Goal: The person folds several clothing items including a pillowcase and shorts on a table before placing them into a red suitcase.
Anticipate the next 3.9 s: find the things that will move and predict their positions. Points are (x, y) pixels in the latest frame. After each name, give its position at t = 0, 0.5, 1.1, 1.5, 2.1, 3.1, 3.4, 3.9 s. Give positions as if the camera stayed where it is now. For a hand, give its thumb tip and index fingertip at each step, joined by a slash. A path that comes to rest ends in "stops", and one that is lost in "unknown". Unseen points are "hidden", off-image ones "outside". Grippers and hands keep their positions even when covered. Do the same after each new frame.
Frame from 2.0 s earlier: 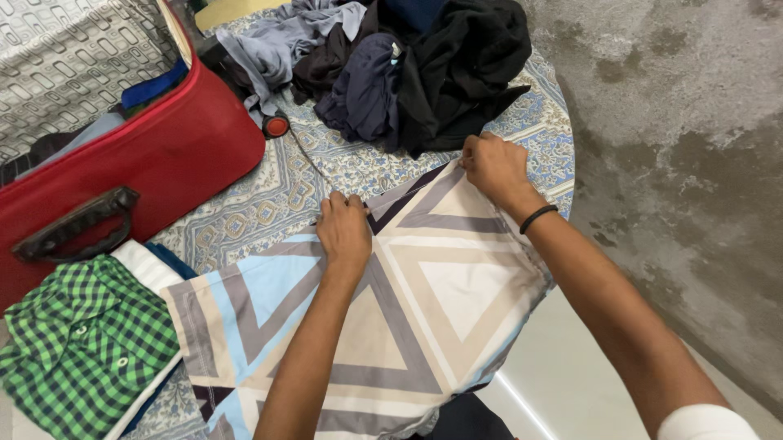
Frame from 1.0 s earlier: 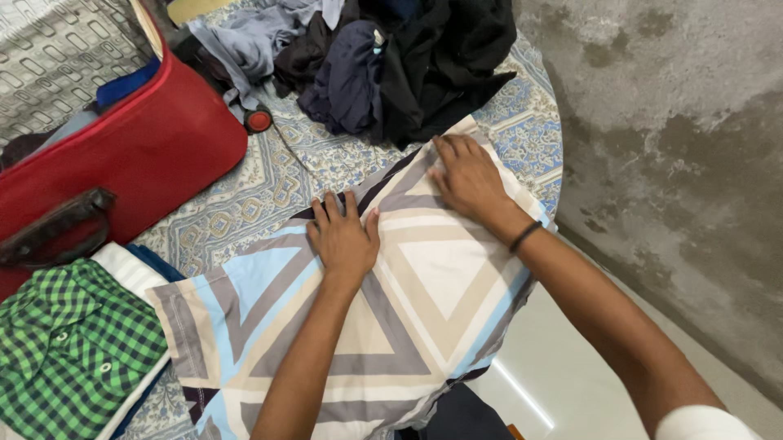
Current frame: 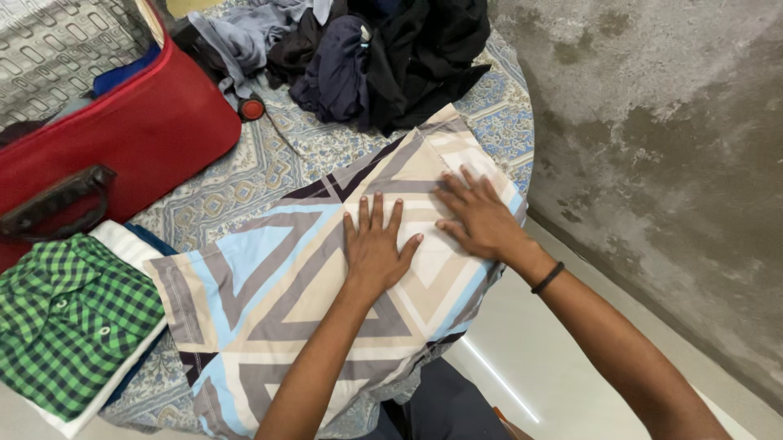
triangle-patterned pillowcase: (336, 281) (334, 278) (343, 284) (349, 284) (335, 285) (323, 288) (321, 296) (317, 280)
left hand: (420, 236)/(398, 200) (451, 186)/(439, 183) (489, 142)/(450, 132) (494, 139)/(452, 135) (408, 143)/(412, 141) (385, 147)/(377, 151) (413, 157)/(411, 138) (436, 165)/(415, 137)
right hand: (439, 225)/(437, 188) (481, 217)/(485, 190) (520, 242)/(532, 224) (533, 236)/(538, 231) (488, 272)/(493, 264) (460, 315)/(465, 293) (447, 255)/(446, 241) (420, 248)/(431, 205)

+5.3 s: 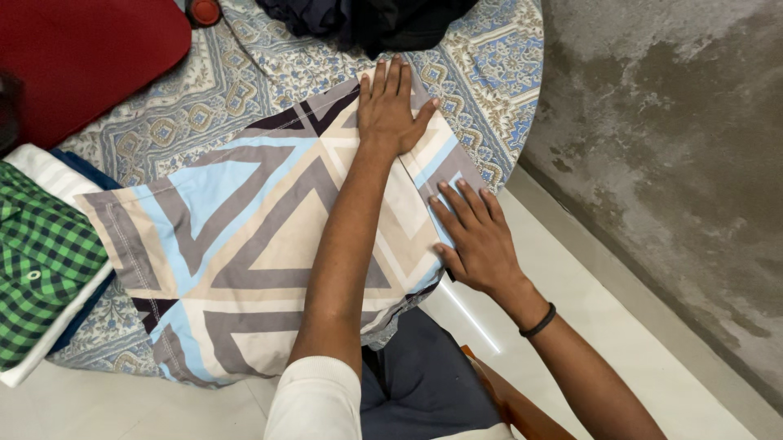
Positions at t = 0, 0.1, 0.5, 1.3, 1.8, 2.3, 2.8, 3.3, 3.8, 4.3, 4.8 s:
triangle-patterned pillowcase: (288, 232) (286, 231) (288, 233) (296, 234) (292, 232) (305, 217) (325, 214) (333, 223) (320, 232) (297, 224) (294, 229)
left hand: (436, 100)/(404, 61) (436, 100)/(404, 61) (439, 98)/(405, 60) (424, 71)/(394, 66) (412, 69)/(393, 81) (411, 8)/(402, 22) (413, 40)/(409, 51) (364, 44)/(364, 56) (349, 73)/(330, 82) (409, 105)/(397, 70) (406, 116)/(382, 78)
right hand: (435, 245)/(435, 199) (439, 254)/(445, 207) (463, 262)/(471, 224) (481, 233)/(485, 230) (456, 207)/(478, 198) (489, 197)/(494, 186) (501, 203)/(523, 184) (492, 244)/(498, 225) (446, 283)/(435, 267) (399, 213)/(405, 178) (374, 234)/(392, 178)

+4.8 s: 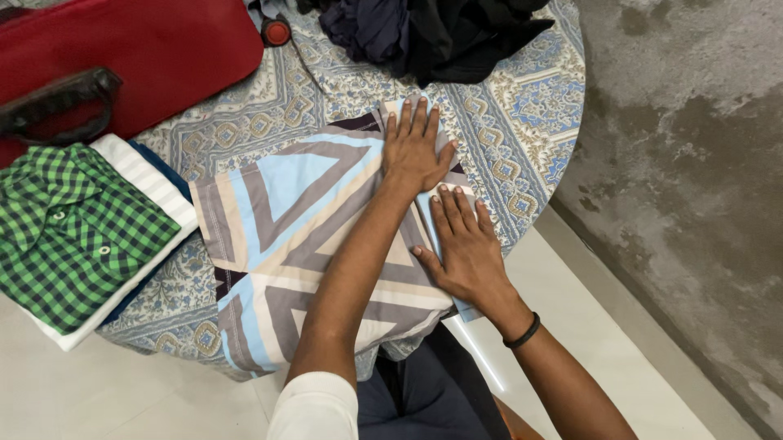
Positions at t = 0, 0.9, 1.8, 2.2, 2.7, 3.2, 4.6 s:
triangle-patterned pillowcase: (339, 235) (341, 237) (343, 239) (347, 244) (393, 230) (365, 225) (369, 232)
left hand: (454, 141)/(434, 105) (453, 126)/(432, 91) (438, 107)/(410, 101) (430, 101)/(419, 97) (437, 54)/(436, 64) (371, 88)/(370, 105) (434, 145)/(410, 102)
right hand: (416, 247)/(438, 197) (429, 260)/(448, 219) (466, 265)/(485, 253) (479, 262)/(486, 251) (529, 235)/(544, 217) (448, 291)/(454, 272) (398, 287)/(408, 238)

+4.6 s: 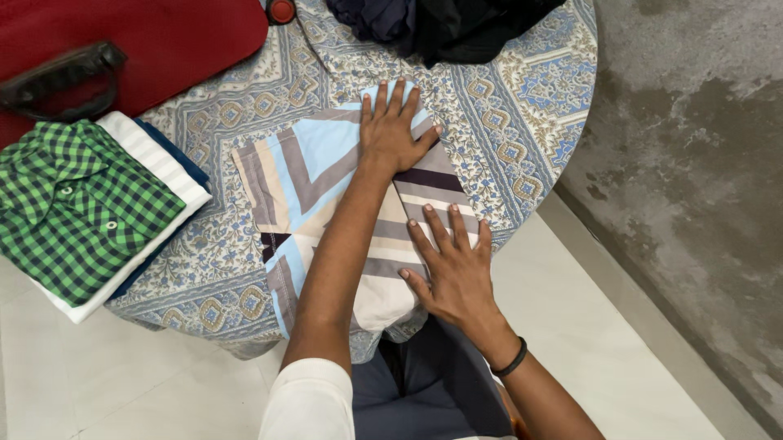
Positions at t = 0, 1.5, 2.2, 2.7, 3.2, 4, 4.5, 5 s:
triangle-patterned pillowcase: (373, 218) (352, 215) (351, 218) (355, 219) (355, 217) (359, 226) (399, 205) (397, 208)
left hand: (438, 130)/(414, 87) (301, 180)/(279, 151) (325, 281)/(296, 244) (343, 263)/(319, 235) (438, 100)/(407, 98) (418, 104)/(395, 97) (421, 14)/(406, 18) (395, 51)/(395, 76)
right hand: (403, 271)/(413, 222) (323, 255)/(329, 205) (329, 271)/(324, 226) (390, 265)/(402, 224) (452, 252)/(481, 216) (459, 275)/(477, 249) (492, 253)/(499, 221) (494, 265)/(504, 232)

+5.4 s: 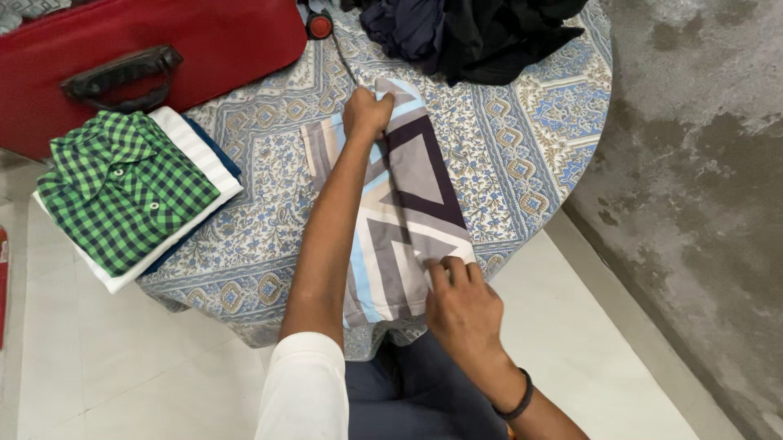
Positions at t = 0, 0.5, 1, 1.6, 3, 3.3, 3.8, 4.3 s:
triangle-patterned pillowcase: (391, 208) (387, 207) (378, 203) (374, 206) (350, 205) (345, 207) (343, 203) (335, 207)
left hand: (390, 93)/(381, 114) (379, 106)/(364, 97) (381, 139)/(361, 112) (391, 141)/(379, 116) (317, 136)/(309, 142) (309, 139)/(302, 137) (310, 138)/(303, 139) (304, 144)/(284, 129)
right hand: (436, 290)/(431, 263) (409, 296)/(426, 274) (384, 258)/(399, 209) (400, 246)/(420, 205) (345, 307)/(330, 281) (327, 318)/(312, 291) (353, 324)/(335, 301) (322, 338)/(322, 314)

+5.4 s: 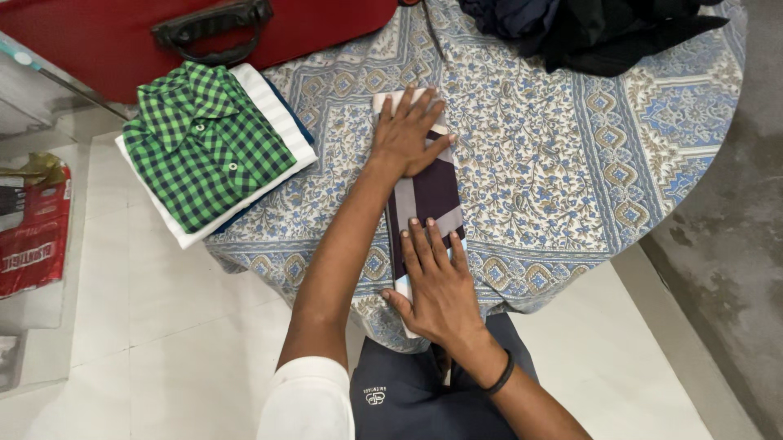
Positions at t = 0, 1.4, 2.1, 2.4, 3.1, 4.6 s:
triangle-patterned pillowcase: (423, 205) (424, 225) (430, 215) (428, 216) (426, 192) (451, 240)
left hand: (453, 137)/(440, 100) (420, 214)/(412, 177) (432, 239)/(420, 198) (430, 240)/(418, 197) (431, 259)/(422, 215) (321, 242)/(325, 246)
right hand: (386, 289)/(408, 232) (449, 220)/(448, 210) (405, 108)/(419, 101) (394, 107)/(411, 86) (413, 57)/outside (402, 260)/(407, 207)

